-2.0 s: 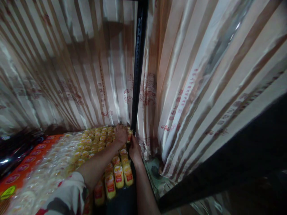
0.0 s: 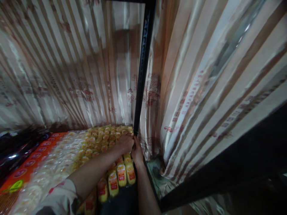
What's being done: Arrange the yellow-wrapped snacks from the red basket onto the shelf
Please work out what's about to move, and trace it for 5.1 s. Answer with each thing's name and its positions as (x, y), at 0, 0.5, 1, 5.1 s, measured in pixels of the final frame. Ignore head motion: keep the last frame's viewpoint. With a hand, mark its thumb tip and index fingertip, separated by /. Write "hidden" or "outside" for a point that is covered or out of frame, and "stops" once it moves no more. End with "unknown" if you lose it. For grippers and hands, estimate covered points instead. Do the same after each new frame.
left hand: (132, 143)/(132, 144) (133, 150)/(135, 148) (128, 182)/(130, 179) outside
right hand: (133, 144)/(132, 136) (137, 148)/(134, 140) (137, 172)/(135, 160) outside

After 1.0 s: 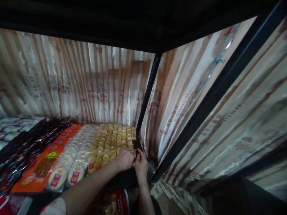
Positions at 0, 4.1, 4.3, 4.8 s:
yellow-wrapped snack cake: hidden (111, 200) (114, 196) (124, 177)
left hand: (133, 159)/(134, 159) (109, 199)/(112, 190) (114, 194)/(115, 189) (124, 173)/(124, 172)
right hand: (139, 155)/(137, 149) (116, 188)/(113, 197) (119, 184)/(117, 193) (128, 180)/(127, 173)

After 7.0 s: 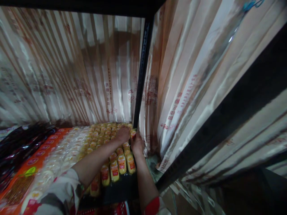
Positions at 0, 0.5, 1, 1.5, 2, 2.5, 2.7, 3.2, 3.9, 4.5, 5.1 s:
left hand: (127, 133)/(131, 133) (128, 134)/(131, 133) (126, 133)/(131, 133) (126, 134)/(130, 134) (126, 134)/(131, 134) (126, 134)/(130, 134) (126, 134)/(131, 134) (127, 133)/(131, 133) (127, 134)/(131, 135) (134, 149)/(137, 147) (123, 193)/(131, 190)
right hand: (134, 138)/(135, 135) (133, 138)/(134, 135) (134, 138)/(132, 134) (132, 140)/(131, 132) (132, 137)/(134, 131) (132, 133)/(134, 129) (132, 132)/(133, 128) (132, 131)/(131, 127) (135, 139)/(136, 132) (135, 148)/(135, 140) (127, 192)/(127, 179)

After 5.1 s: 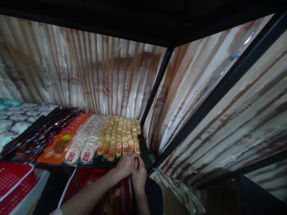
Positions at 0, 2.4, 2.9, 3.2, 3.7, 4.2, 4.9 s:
yellow-wrapped snack cake: hidden hidden (113, 181) (113, 182) (122, 174) (132, 159) (144, 138)

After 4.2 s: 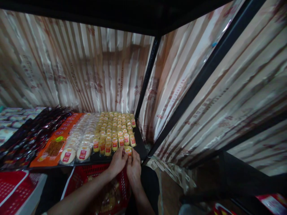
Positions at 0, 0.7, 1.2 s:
yellow-wrapped snack cake: (128, 151) (138, 130) (139, 123)
left hand: (126, 153)/(127, 153) (136, 131)/(138, 129) (136, 123)/(138, 123)
right hand: (131, 156)/(131, 149) (140, 134)/(141, 129) (141, 127)/(142, 121)

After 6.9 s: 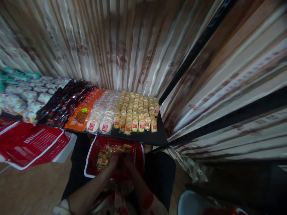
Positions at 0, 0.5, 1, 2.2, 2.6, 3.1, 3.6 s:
yellow-wrapped snack cake: hidden (123, 153) (135, 156) (158, 124) (166, 116) (165, 113) (163, 113)

